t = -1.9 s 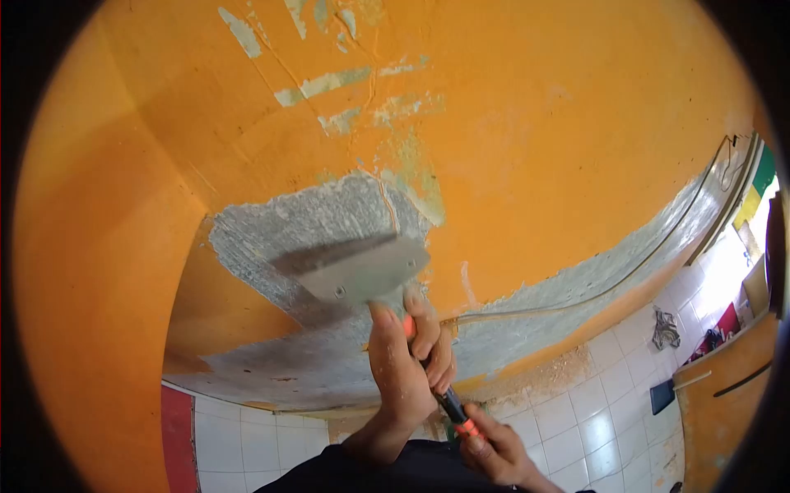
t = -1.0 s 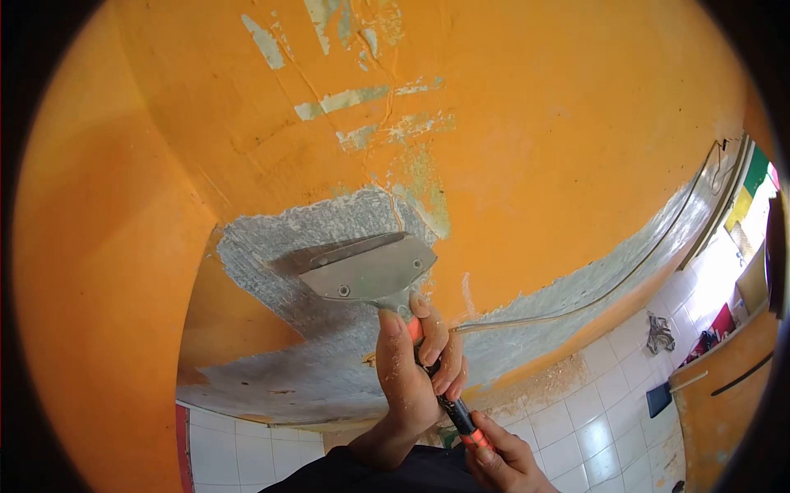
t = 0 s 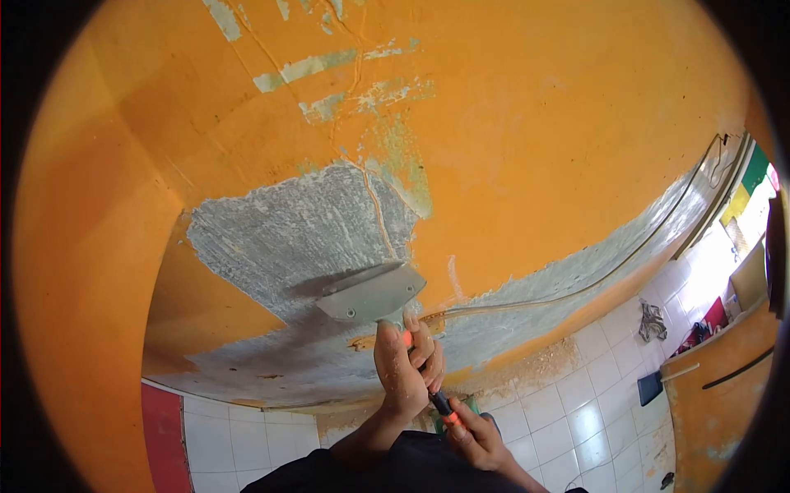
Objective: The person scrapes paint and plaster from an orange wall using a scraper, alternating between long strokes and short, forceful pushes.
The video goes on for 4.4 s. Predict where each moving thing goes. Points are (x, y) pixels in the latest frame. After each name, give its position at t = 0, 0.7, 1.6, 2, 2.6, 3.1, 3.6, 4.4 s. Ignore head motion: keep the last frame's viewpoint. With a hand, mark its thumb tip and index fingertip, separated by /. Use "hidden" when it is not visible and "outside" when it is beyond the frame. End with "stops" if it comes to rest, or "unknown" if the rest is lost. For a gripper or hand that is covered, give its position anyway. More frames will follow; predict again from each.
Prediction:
wide metal scraper with black and orange handle: (383, 306) (386, 302) (384, 283) (387, 276) (394, 277) (396, 276) (399, 315) (387, 311)
left hand: (380, 328)/(418, 331) (388, 322)/(426, 326) (382, 312)/(428, 310) (384, 305)/(433, 305) (394, 307)/(430, 331) (392, 310)/(438, 306) (392, 334)/(431, 334) (388, 330)/(420, 341)
right hand: (455, 433)/(451, 401) (451, 433)/(449, 402) (453, 431)/(448, 398) (455, 430)/(453, 395) (466, 433)/(465, 395) (473, 428)/(468, 392) (460, 426)/(454, 415) (451, 434)/(453, 401)

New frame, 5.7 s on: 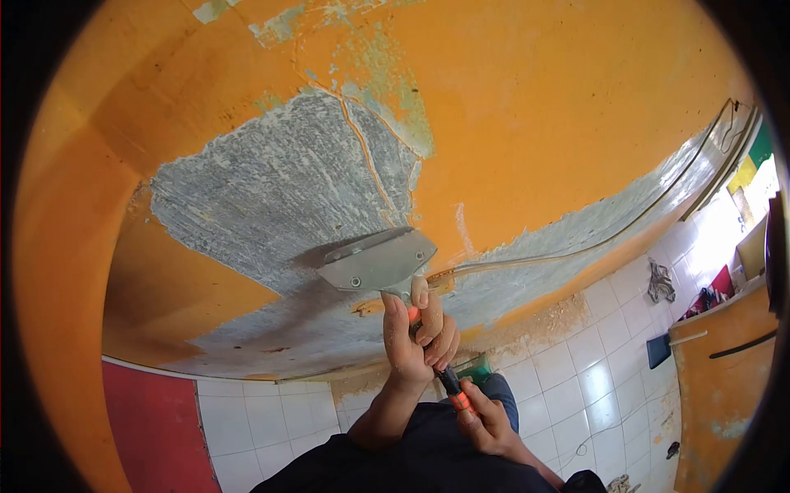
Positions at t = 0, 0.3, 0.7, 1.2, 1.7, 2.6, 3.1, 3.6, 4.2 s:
wide metal scraper with black and orange handle: (389, 275) (391, 274) (391, 274) (383, 273) (393, 276) (399, 291) stops
left hand: (380, 297)/(425, 305) (379, 296)/(425, 302) (382, 296)/(428, 302) (374, 292)/(421, 299) (384, 297)/(427, 302) (395, 309)/(431, 313) stops

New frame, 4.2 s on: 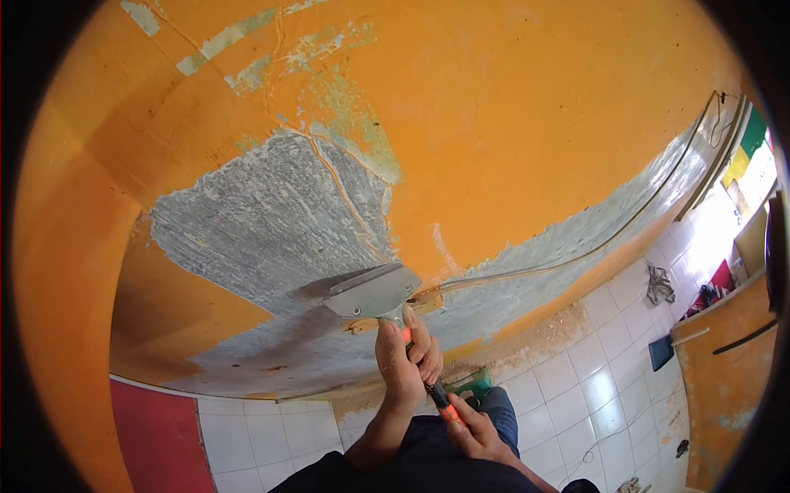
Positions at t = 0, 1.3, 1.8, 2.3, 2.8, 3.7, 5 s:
wide metal scraper with black and orange handle: (383, 303) (383, 295) (379, 294) (378, 289) (378, 283) (376, 278) (368, 261)
left hand: (377, 324)/(415, 326) (383, 316)/(422, 316) (378, 316)/(421, 312) (376, 311)/(421, 312) (376, 310)/(425, 308) (372, 310)/(424, 305) (359, 293)/(419, 326)
right hand: (452, 423)/(450, 392) (457, 424)/(455, 392) (460, 425)/(457, 393) (463, 424)/(459, 390) (462, 428)/(458, 391) (473, 437)/(470, 398) (474, 435)/(468, 394)

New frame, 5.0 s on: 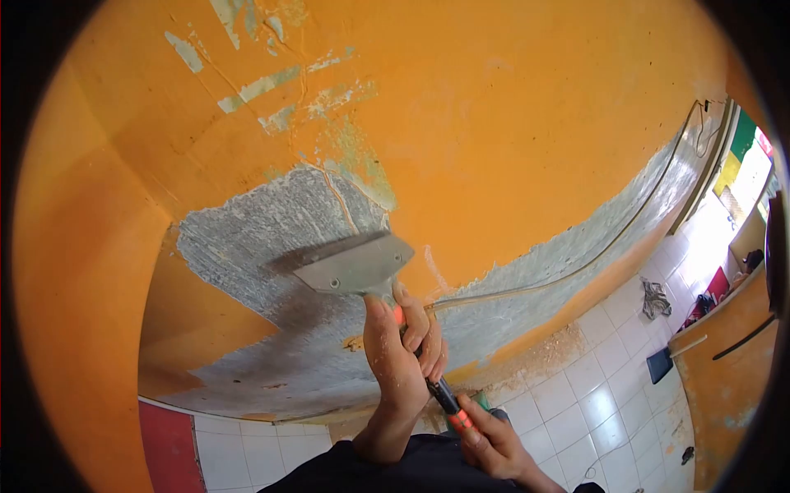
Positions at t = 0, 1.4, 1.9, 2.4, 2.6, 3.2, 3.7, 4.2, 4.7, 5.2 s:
wide metal scraper with black and orange handle: (368, 277) (373, 270) (372, 262) (378, 268) (375, 255) (372, 261) (373, 255) (372, 257) (366, 254) (363, 252)
left hand: (362, 299)/(412, 331) (366, 290)/(410, 323) (365, 289)/(420, 283) (367, 292)/(417, 293) (364, 286)/(419, 287) (368, 289)/(422, 284) (363, 284)/(418, 280) (361, 280)/(416, 277) (363, 283)/(416, 280) (355, 285)/(414, 282)
right hand: (467, 438)/(460, 399) (461, 431)/(456, 396) (470, 425)/(466, 383) (500, 431)/(486, 391) (514, 421)/(495, 379) (531, 411)/(516, 361) (525, 403)/(507, 357) (525, 420)/(505, 374) (527, 423)/(510, 368) (531, 417)/(514, 364)

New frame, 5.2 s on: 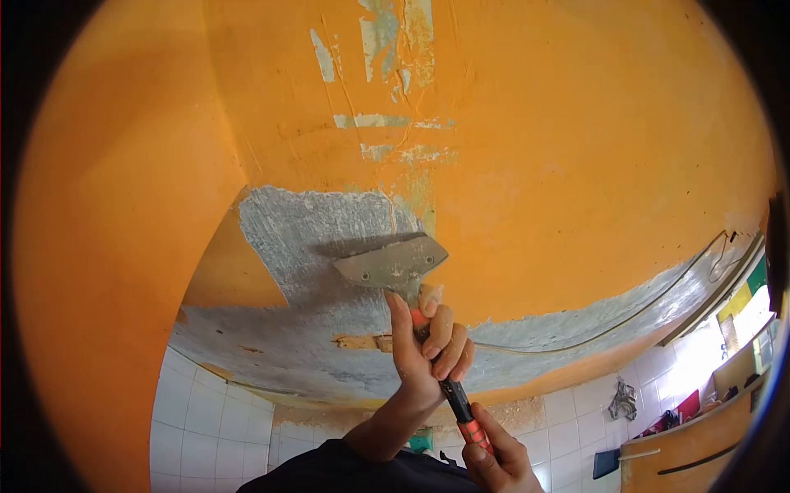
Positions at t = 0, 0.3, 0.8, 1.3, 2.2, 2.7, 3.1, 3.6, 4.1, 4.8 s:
wide metal scraper with black and orange handle: (397, 274) (396, 275) (399, 280) (396, 278) (388, 267) (382, 258) (393, 277) (393, 274) (395, 275) (398, 289)
left hand: (382, 297)/(429, 312) (386, 295)/(434, 308) (388, 305)/(437, 316) (385, 301)/(435, 312) (377, 285)/(430, 297) (371, 284)/(427, 294) (381, 296)/(432, 307) (384, 290)/(434, 303) (385, 297)/(436, 309) (384, 310)/(432, 325)
right hand: (476, 448)/(478, 401) (479, 450)/(477, 404) (486, 448)/(482, 403) (487, 439)/(480, 398) (484, 438)/(476, 393) (482, 441)/(475, 394) (480, 444)/(477, 399) (482, 434)/(475, 394) (483, 431)/(475, 395) (456, 428)/(453, 393)

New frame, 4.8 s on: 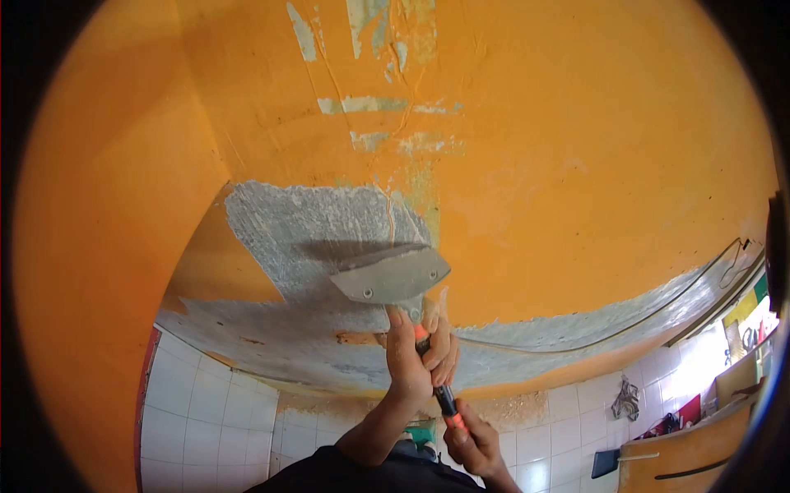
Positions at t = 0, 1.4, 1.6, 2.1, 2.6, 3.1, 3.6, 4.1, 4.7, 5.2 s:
wide metal scraper with black and orange handle: (399, 290) (388, 333) (385, 332) (378, 348) (380, 335) (380, 334) (381, 333) stops
left hand: (381, 315)/(433, 334) (372, 342)/(399, 363) (368, 340)/(394, 365) (367, 354)/(392, 376) (368, 342)/(395, 367) stops
right hand: (455, 436)/(453, 399) (395, 430)/(387, 433) (390, 427)/(385, 433) (384, 430)/(383, 438) (386, 423)/(386, 431) (388, 426)/(385, 434) (389, 430)/(388, 436) (389, 433)/(392, 436) (389, 437)/(391, 442) (390, 438)/(391, 444)

